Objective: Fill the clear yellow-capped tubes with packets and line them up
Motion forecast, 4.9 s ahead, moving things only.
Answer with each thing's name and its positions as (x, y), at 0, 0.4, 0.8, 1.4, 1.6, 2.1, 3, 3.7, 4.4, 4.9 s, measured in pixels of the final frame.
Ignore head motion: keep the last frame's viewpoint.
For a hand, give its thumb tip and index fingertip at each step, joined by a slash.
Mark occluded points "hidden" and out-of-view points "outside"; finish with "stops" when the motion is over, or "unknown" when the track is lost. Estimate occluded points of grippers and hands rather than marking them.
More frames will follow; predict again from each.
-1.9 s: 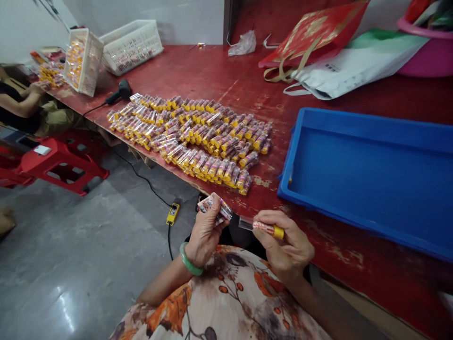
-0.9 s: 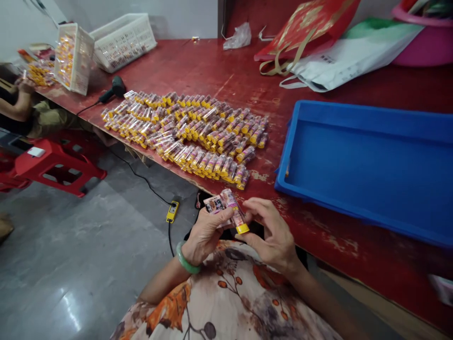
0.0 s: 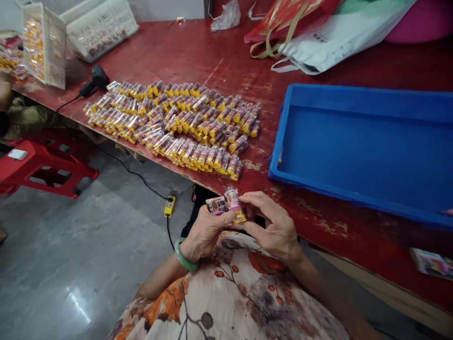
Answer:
stack of printed plastic packets: (217, 205) (218, 205) (219, 206) (216, 207) (215, 208) (214, 206) (193, 196) (230, 192) (269, 186) (242, 190)
clear yellow-capped tube: (236, 206) (238, 206) (238, 205) (235, 202) (234, 202) (232, 201) (224, 92) hidden hidden hidden
clear yellow-capped tube: hidden hidden hidden hidden hidden hidden hidden hidden (419, 197) (281, 217)
left hand: (237, 213)/(236, 205) (242, 214)/(240, 205) (244, 215)/(240, 206) (240, 212)/(236, 207) (239, 213)/(236, 209) (236, 209)/(234, 203) (195, 185)/(205, 188) (244, 191)/(243, 192) (290, 192)/(277, 180) (263, 193)/(254, 187)
right hand: (242, 216)/(238, 201) (250, 220)/(240, 205) (250, 219)/(239, 204) (245, 220)/(239, 202) (245, 221)/(239, 202) (246, 217)/(237, 201) (218, 79)/(223, 84) outside (416, 202)/(403, 194) (278, 208)/(276, 215)

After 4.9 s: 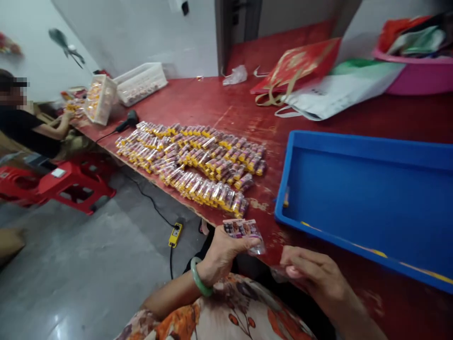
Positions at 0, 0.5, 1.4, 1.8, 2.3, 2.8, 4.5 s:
stack of printed plastic packets: (243, 233) (235, 239) (230, 232) (225, 229) (233, 234) (235, 237) (181, 229)
clear yellow-capped tube: (286, 271) (255, 260) (261, 251) (248, 242) (251, 241) (253, 245) (174, 166)
left hand: (263, 241)/(256, 232) (252, 242)/(249, 237) (241, 226)/(239, 224) (238, 227)/(239, 223) (257, 246)/(250, 236) (260, 248)/(254, 235) (188, 225)/(188, 222)
right hand: (281, 260)/(281, 268) (257, 251)/(260, 262) (261, 258)/(269, 251) (261, 259)/(252, 245) (267, 257)/(262, 253) (266, 261)/(257, 255) (168, 151)/(181, 162)

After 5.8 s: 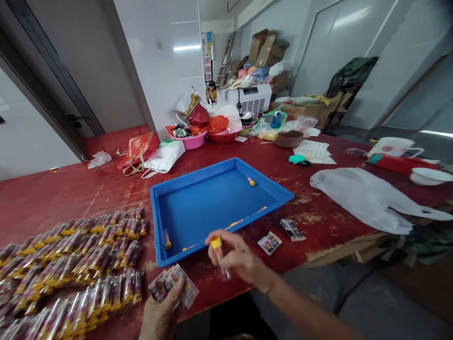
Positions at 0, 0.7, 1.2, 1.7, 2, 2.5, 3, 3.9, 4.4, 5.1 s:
stack of printed plastic packets: (172, 285) (179, 284) (172, 281) (169, 284) (169, 278) (182, 286) (189, 284) (177, 279) (178, 285) (178, 295)
clear yellow-capped tube: (220, 257) (217, 295) (217, 285) (215, 291) (213, 285) (214, 302) (221, 296) (214, 288) (199, 284) (199, 287)
left hand: (187, 278)/(179, 271) (197, 280)/(193, 273) (183, 276)/(181, 268) (180, 276)/(177, 268) (180, 277)/(179, 268) (197, 279)/(195, 277) (203, 275)/(199, 271) (187, 272)/(188, 269) (195, 283)/(196, 279) (200, 298)/(197, 288)
right hand: (222, 259)/(208, 242) (201, 284)/(202, 284) (213, 281)/(212, 272) (215, 294)/(215, 283) (214, 298)/(214, 285) (203, 289)/(205, 294) (214, 280)/(217, 288) (213, 295)/(213, 283) (211, 296)/(204, 278) (212, 302)/(202, 293)

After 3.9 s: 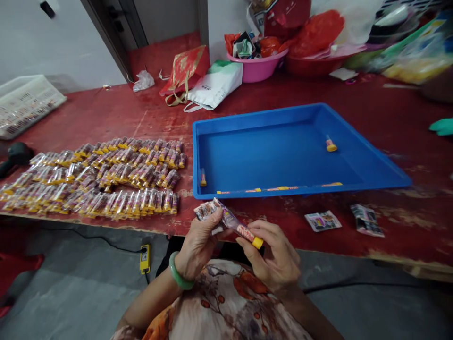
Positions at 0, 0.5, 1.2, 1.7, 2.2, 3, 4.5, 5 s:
stack of printed plastic packets: (210, 212) (210, 217) (210, 224) (208, 227) (183, 234) (104, 230) (163, 216) (189, 216)
clear yellow-capped tube: (244, 231) (229, 223) (229, 226) (227, 227) (201, 234) (131, 178) hidden hidden
left hand: (221, 211)/(221, 208) (229, 223)/(228, 219) (232, 237)/(228, 226) (231, 241)/(227, 230) (201, 251)/(206, 232) (102, 218)/(123, 214) (174, 213)/(174, 209) (203, 214)/(199, 213)
right hand: (243, 237)/(250, 231) (241, 237)/(240, 223) (241, 242)/(236, 234) (239, 244)/(232, 240) (200, 226)/(202, 215) (122, 171)/(125, 168) unknown

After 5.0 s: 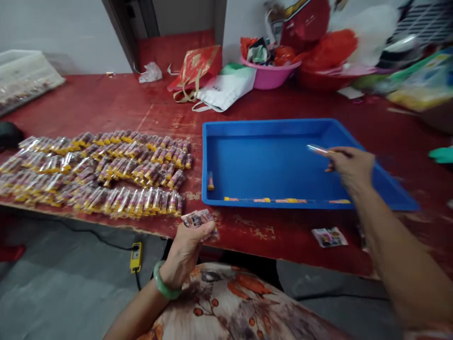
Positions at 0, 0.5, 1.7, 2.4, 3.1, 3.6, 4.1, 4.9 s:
stack of printed plastic packets: (199, 223) (196, 217) (192, 230) (195, 233) (190, 237) (190, 239) (190, 240) (180, 239)
clear yellow-capped tube: hidden (226, 231) (207, 233) (207, 235) (199, 238) (198, 241) (197, 241) (171, 250)
left hand: (215, 222)/(209, 219) (203, 211)/(207, 207) (213, 235)/(212, 226) (214, 241)/(214, 232) (212, 244)/(212, 236) (211, 247)/(212, 236) (209, 245)/(212, 237) (198, 245)/(203, 243)

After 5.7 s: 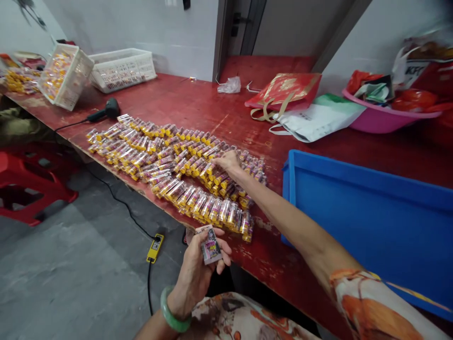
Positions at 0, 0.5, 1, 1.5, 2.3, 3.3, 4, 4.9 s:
stack of printed plastic packets: (210, 245) (223, 238) (298, 265) (320, 272) (295, 274) (294, 279) (288, 276) (297, 286)
clear yellow-capped tube: hidden hidden (434, 286) outside (349, 284) (369, 330) (344, 313) (330, 297)
left hand: (211, 229)/(224, 233) (237, 238)/(233, 228) (329, 281)/(307, 266) (360, 299)/(327, 267) (316, 280)/(301, 266) (317, 274)/(302, 261) (311, 272)/(298, 266) (341, 303)/(321, 290)
right hand: (213, 160)/(218, 163) (232, 154)/(236, 157) (441, 296)/(448, 298) (446, 328)/(433, 306) (343, 289)/(339, 275) outside (343, 324)/(372, 327) (349, 323)/(359, 324)

